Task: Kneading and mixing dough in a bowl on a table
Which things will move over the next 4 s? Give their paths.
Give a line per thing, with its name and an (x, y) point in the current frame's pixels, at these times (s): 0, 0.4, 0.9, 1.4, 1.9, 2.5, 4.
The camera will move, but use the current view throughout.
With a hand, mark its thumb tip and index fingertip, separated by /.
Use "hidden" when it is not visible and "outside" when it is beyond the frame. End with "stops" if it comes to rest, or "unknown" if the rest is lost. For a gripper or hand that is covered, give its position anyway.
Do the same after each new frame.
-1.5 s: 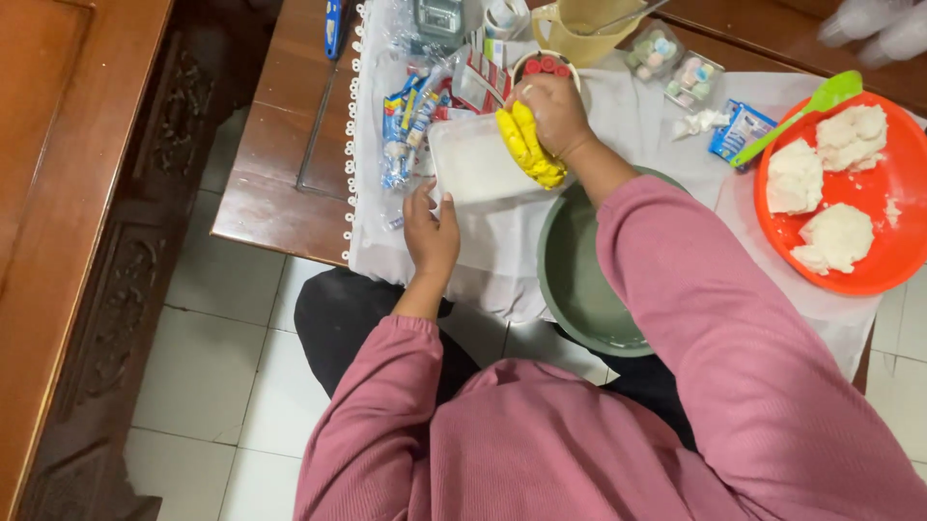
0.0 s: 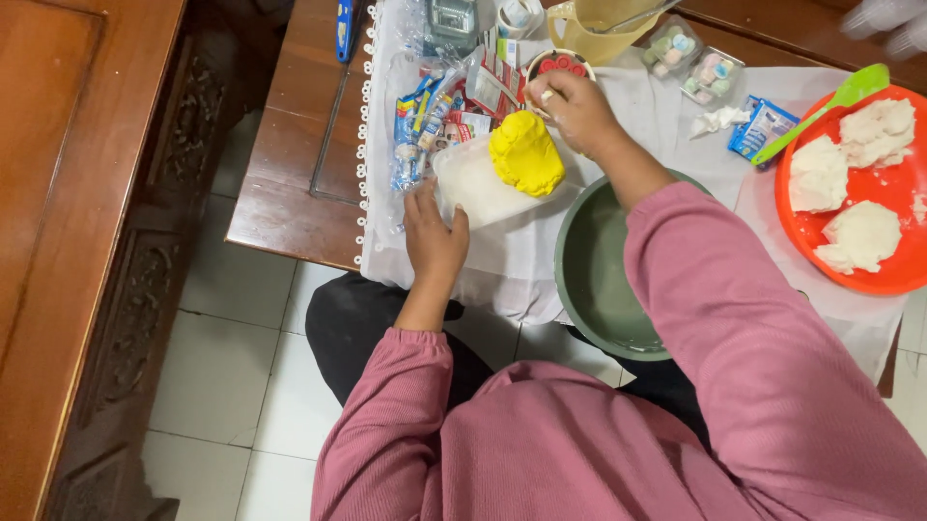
left hand: (456, 211)/(433, 178) (499, 228)/(492, 202) (616, 288)/(629, 258) (632, 304)/(648, 282) (615, 300)/(621, 284) (686, 299)/(680, 294) (643, 295)/(637, 260)
right hand: (533, 89)/(526, 90) (661, 209)/(679, 211) (659, 272)/(663, 264) (703, 274)/(732, 266) (669, 273)/(659, 288) (685, 233)/(659, 221) (879, 233)/(918, 235)

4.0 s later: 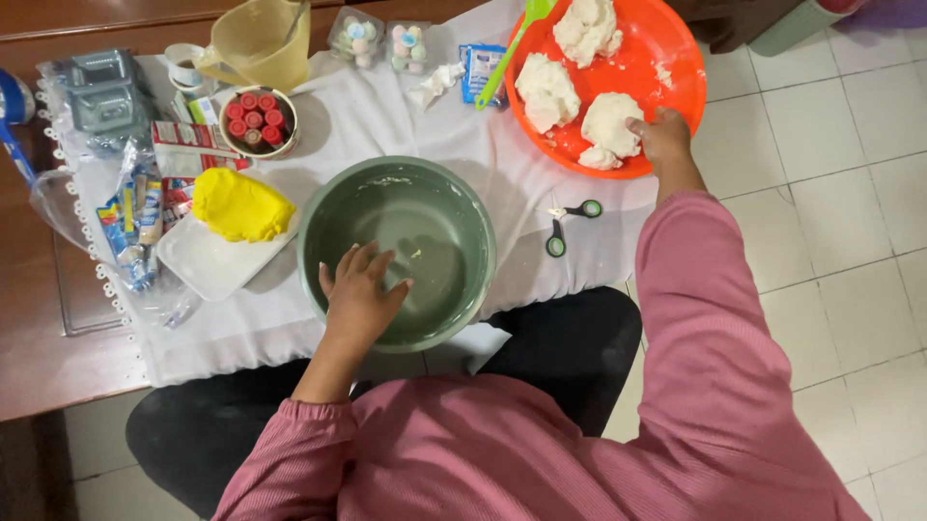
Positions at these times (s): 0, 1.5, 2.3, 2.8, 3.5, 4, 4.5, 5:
large white dough lump: (613, 124) (534, 133) (400, 267) (400, 267) (394, 276) (393, 287) (391, 295) (389, 304)
small white dough piece: (598, 158) (598, 158) (598, 158) (595, 147) (414, 253) (422, 210) stops
left hand: (407, 286)/(392, 255) (370, 259)/(358, 238) (344, 262)/(332, 246) (345, 266)/(334, 248) (335, 266)/(296, 237) (318, 261)/(304, 244) (304, 258)/(296, 242) (305, 246)/(299, 235)
right hand: (624, 121)/(660, 107) (537, 145)/(549, 103) (521, 155)/(515, 133) (594, 159)/(598, 131) (405, 273)/(396, 247) (358, 275)/(367, 261) (360, 317)/(370, 308) (319, 281)/(338, 268)

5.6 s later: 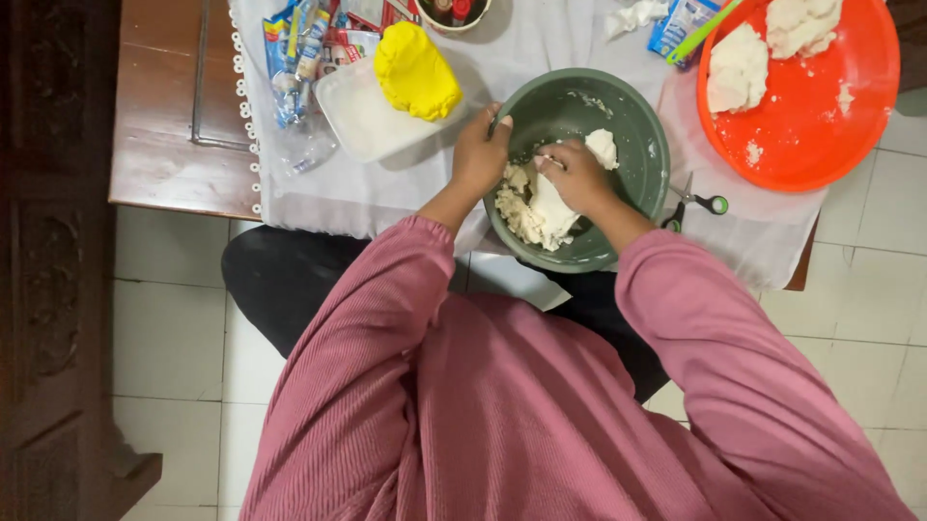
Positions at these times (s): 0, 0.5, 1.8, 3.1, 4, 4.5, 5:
large white dough lump: (540, 207) (529, 238) (534, 241) (526, 232) (554, 204) (526, 234) (525, 210)
left hand: (510, 117)/(502, 104) (513, 127)/(505, 117) (513, 130)/(505, 119) (505, 140)/(502, 133) (509, 138)/(503, 129) (493, 170)/(484, 164) (506, 131)/(498, 126)
right hand: (535, 159)/(541, 151) (494, 186)/(499, 163) (488, 205)/(496, 197) (488, 167)/(491, 174) (500, 209)/(509, 203) (492, 190)/(503, 193) (537, 175)/(525, 165)

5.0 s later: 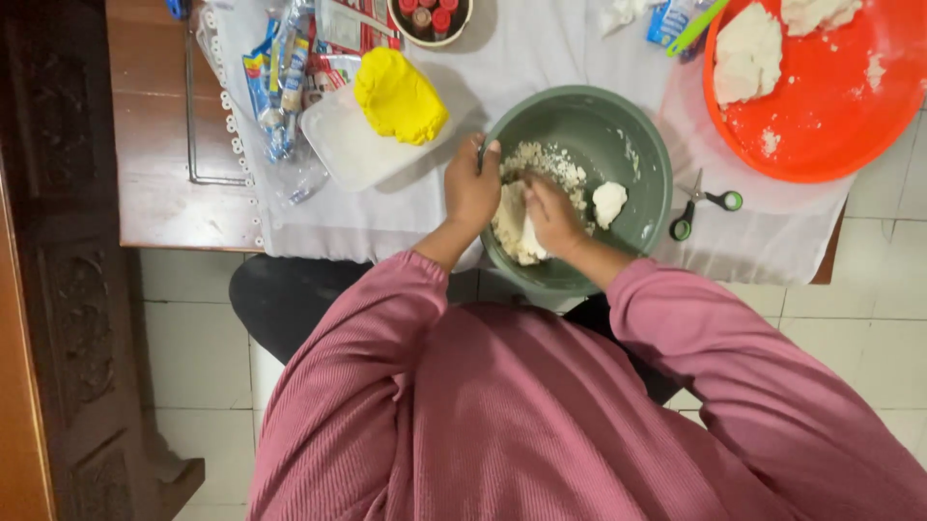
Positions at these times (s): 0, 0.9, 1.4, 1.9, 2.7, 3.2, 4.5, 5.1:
large white dough lump: (519, 221) (539, 225) (538, 239) (520, 214) (574, 226) (558, 258) (536, 252) (526, 249)
left hand: (494, 143)/(486, 136) (489, 142)/(484, 136) (490, 144)/(482, 135) (487, 187)/(479, 164) (549, 120)/(550, 110) (500, 167)/(504, 161) (501, 165)/(494, 149) (502, 167)/(491, 150)
right hand: (528, 186)/(516, 175) (528, 182)/(532, 184) (481, 217)/(496, 209) (510, 176)/(511, 184) (552, 192)/(564, 201) (534, 236)/(550, 237) (506, 206)/(494, 210) (493, 193)/(495, 191)

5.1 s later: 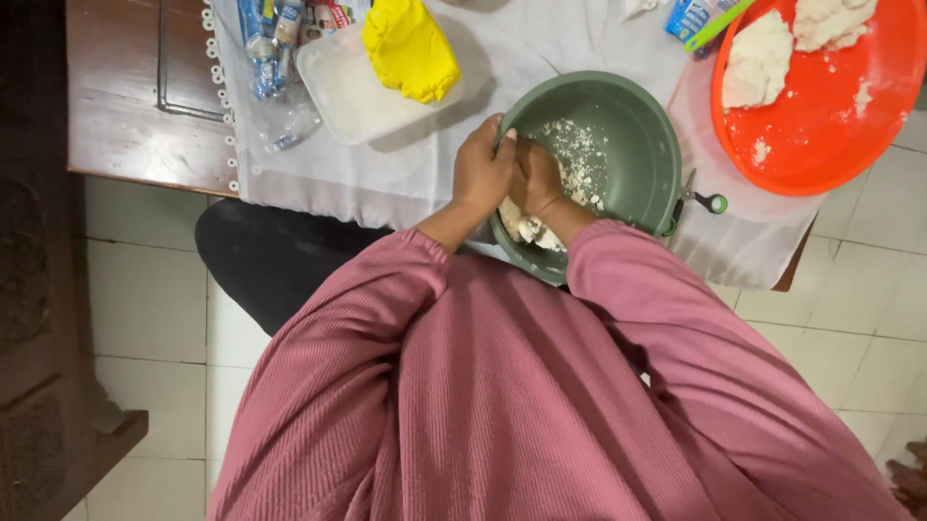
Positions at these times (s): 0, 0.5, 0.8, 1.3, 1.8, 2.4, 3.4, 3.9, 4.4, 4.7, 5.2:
green mixing bowl: (584, 177) (593, 171) (594, 171) (588, 167) (593, 160) (586, 151) (584, 186) (584, 135) (586, 138) (583, 143) (588, 133)
large white dough lump: (526, 221) (566, 208) (537, 226) (546, 198) (575, 184) (543, 191) (555, 209) (541, 163) (571, 152) (557, 173) (543, 184)
left hand: (516, 132)/(506, 113) (519, 125)/(509, 108) (517, 127)/(508, 109) (509, 122)/(500, 102) (520, 120)/(510, 100) (517, 91)/(523, 83) (499, 165)/(500, 159) (500, 95)/(500, 103) (509, 91)/(502, 108) (508, 98)/(505, 110) (506, 85)/(499, 106)
right hand: (499, 159)/(500, 158) (502, 210)/(521, 209) (485, 192)/(496, 181) (546, 167)/(560, 132) (491, 173)/(497, 156) (540, 135)/(544, 139) (493, 197)/(506, 189) (532, 125)/(550, 116) (489, 153)/(493, 138) (489, 138)/(492, 137) (531, 154)/(530, 170)

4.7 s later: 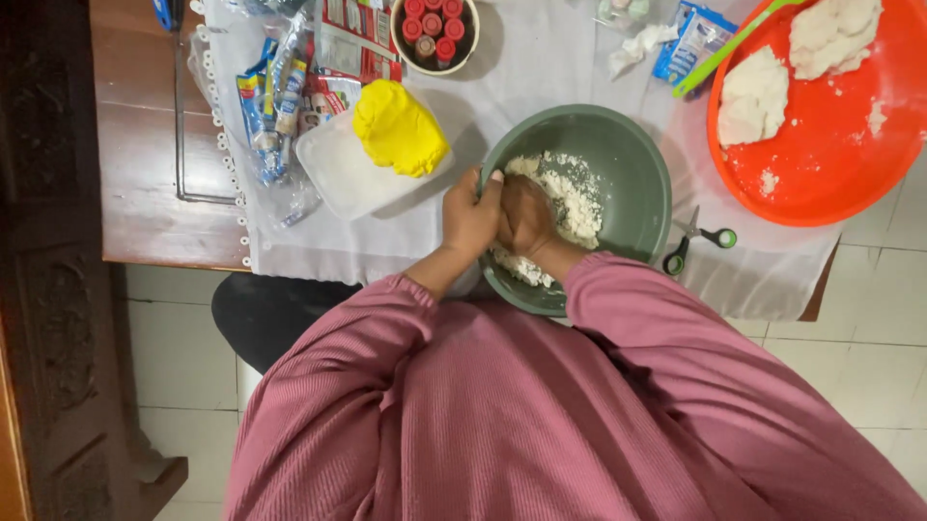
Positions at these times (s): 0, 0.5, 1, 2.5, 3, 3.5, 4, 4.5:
large white dough lump: (553, 232) (540, 243) (558, 210) (541, 254) (564, 204) (539, 242) (560, 197) (555, 209)
left hand: (497, 173)/(496, 180) (494, 161)/(490, 178) (497, 166)/(497, 175) (495, 178)/(489, 160) (498, 176)/(486, 158) (500, 195)/(480, 178) (504, 158)/(495, 144) (498, 164)/(491, 150)
right hand: (484, 204)/(489, 199) (526, 217)/(527, 230) (490, 211)/(499, 202) (528, 214)/(535, 214) (489, 243)/(503, 231) (514, 205)/(519, 207) (501, 192)/(500, 193) (493, 179)/(494, 183)

